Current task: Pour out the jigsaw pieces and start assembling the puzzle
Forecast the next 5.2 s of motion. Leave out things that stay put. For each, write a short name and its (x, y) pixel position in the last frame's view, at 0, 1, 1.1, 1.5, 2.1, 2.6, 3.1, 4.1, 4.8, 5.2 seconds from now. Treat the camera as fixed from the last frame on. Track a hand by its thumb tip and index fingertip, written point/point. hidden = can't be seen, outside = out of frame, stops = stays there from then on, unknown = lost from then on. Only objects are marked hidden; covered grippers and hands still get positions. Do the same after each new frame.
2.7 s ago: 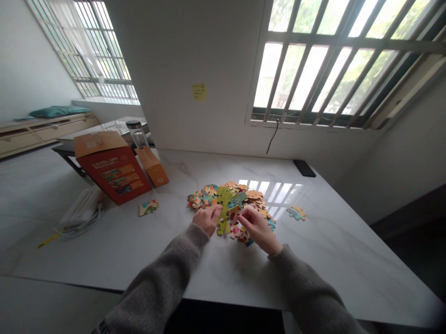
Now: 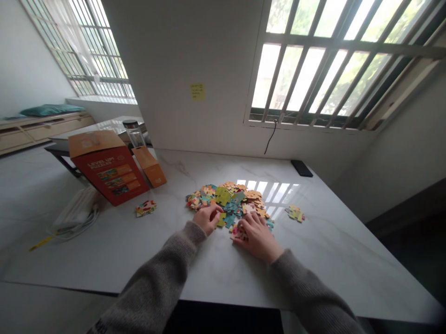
pink patterned puzzle piece: (238, 233) (294, 212) stops
dark blue puzzle piece: hidden (246, 236) (246, 236) (247, 233) (289, 210) (239, 218) (233, 215) hidden (143, 208) (143, 208)
left hand: (220, 214)/(222, 213) (228, 217)/(229, 216) (228, 217)/(229, 216) (227, 216)/(228, 216) (227, 217)/(228, 217) (237, 222)/(235, 213) (228, 218)/(229, 207) unknown
right hand: (235, 237)/(239, 227) (300, 212)/(301, 209) (297, 211)/(300, 207) (247, 242)/(245, 227) (292, 204)/(292, 205) (246, 215)/(246, 217) (246, 219)/(242, 214) (243, 224)/(239, 219) (241, 225)/(235, 220) (240, 214)/(235, 210)

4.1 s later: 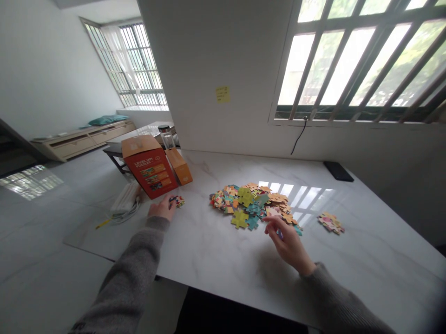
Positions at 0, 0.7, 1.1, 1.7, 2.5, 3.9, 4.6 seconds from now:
orange patterned puzzle piece: (217, 199) (224, 198) (221, 197) (221, 194) (224, 198) (175, 199) (173, 202)
right hand: (269, 227)/(263, 222) (266, 228)/(260, 223) (265, 216)/(259, 213) (254, 212)/(248, 207) (253, 210)/(249, 204) (255, 215)/(250, 207) (252, 218)/(246, 211)

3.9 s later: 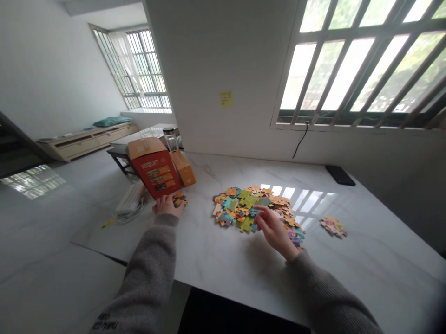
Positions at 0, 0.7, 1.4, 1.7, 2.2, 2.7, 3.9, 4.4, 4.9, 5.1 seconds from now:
multicoloured teal and orange puzzle piece: (224, 217) (224, 217) (225, 222) (238, 218) (248, 221) (178, 199) stops
yellow-orange puzzle piece: hidden hidden hidden hidden hidden (227, 225) (247, 217) (290, 222) (336, 227) (336, 227)
left hand: (184, 201)/(177, 196) (229, 225)/(228, 210) (226, 227)/(229, 214) (237, 225)/(237, 211) (243, 235)/(245, 220) (179, 204)/(175, 199) (232, 225)/(235, 213) (226, 219)/(230, 218) (222, 213)/(219, 204) (224, 214)/(222, 205)
right hand: (257, 217)/(253, 209) (255, 220)/(249, 213) (254, 221)/(248, 214) (249, 220)/(246, 211) (255, 215)/(250, 211) (252, 220)/(248, 211) (252, 218)/(248, 211) unknown

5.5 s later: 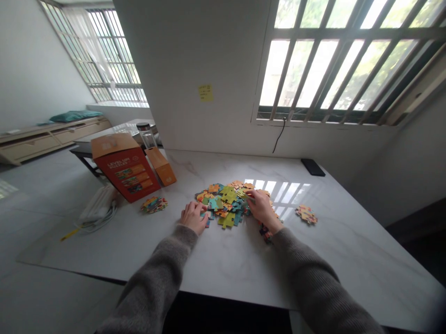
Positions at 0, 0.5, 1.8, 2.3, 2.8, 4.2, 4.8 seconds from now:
green and turquoise puzzle piece: (245, 197) (237, 208) (206, 201) (153, 202) (153, 204) (153, 204) hidden
cream, teal and red striped puzzle piece: (206, 217) (206, 217) (206, 217) (206, 217) (201, 218) (228, 226) (165, 201)
left hand: (206, 214)/(206, 210) (234, 211)/(234, 202) (205, 204)/(199, 198) (156, 205)/(146, 204) (203, 223)/(200, 208) (227, 240)/(226, 212) (171, 207)/(161, 198)
right hand: (248, 199)/(246, 194) (241, 206)/(240, 201) (245, 207)/(241, 203) (245, 207)/(239, 203) (241, 209)/(236, 206) (233, 213)/(231, 213) (234, 216)/(230, 210)

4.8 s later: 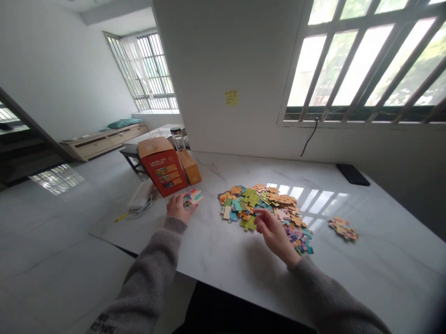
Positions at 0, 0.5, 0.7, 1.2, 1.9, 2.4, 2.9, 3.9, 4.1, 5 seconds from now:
cream, teal and red striped puzzle piece: (193, 198) (184, 198) (183, 199) (183, 199) (183, 199) (183, 199) (183, 199) (183, 199) (183, 199) hidden
olive green puzzle piece: hidden hidden (226, 197) (227, 197) (219, 190) (258, 213) (261, 210) (248, 202) (215, 195) (183, 198)
left hand: (197, 204)/(189, 195) (187, 202)/(180, 193) (210, 201)/(211, 196) (232, 202)/(228, 192) (217, 186)/(212, 186) (254, 211)/(249, 204) (258, 222)/(257, 201) (242, 213)/(241, 197) (213, 203)/(210, 190) (232, 227)/(233, 214)
right hand: (258, 219)/(254, 213) (258, 219)/(253, 213) (257, 219)/(252, 215) (258, 221)/(252, 217) (261, 218)/(255, 213) (261, 216)/(260, 211) (268, 210)/(270, 216) (268, 212)/(265, 205) (267, 215)/(261, 207) (262, 219)/(255, 212)

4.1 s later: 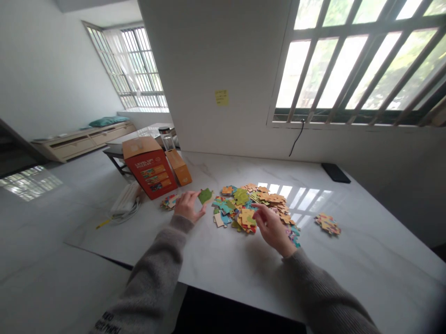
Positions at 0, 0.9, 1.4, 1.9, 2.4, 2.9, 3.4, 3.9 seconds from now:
olive green puzzle piece: (205, 196) (171, 200) (171, 200) (171, 200) hidden hidden hidden hidden
blue and cream puzzle piece: (220, 220) (220, 220) (233, 217) (243, 223) (185, 199) (172, 200) stops
left hand: (204, 204)/(201, 191) (224, 227)/(224, 215) (233, 226)/(228, 216) (243, 234)/(242, 211) (192, 204)/(183, 196) (179, 202)/(169, 195) (223, 197)/(226, 191) (228, 198)/(226, 195)
right hand: (257, 214)/(251, 207) (252, 219)/(246, 212) (244, 221)/(240, 212) (246, 220)/(244, 215) (247, 221)/(243, 215) (247, 222)/(241, 215) (246, 222)/(241, 219) (249, 219)/(244, 215)

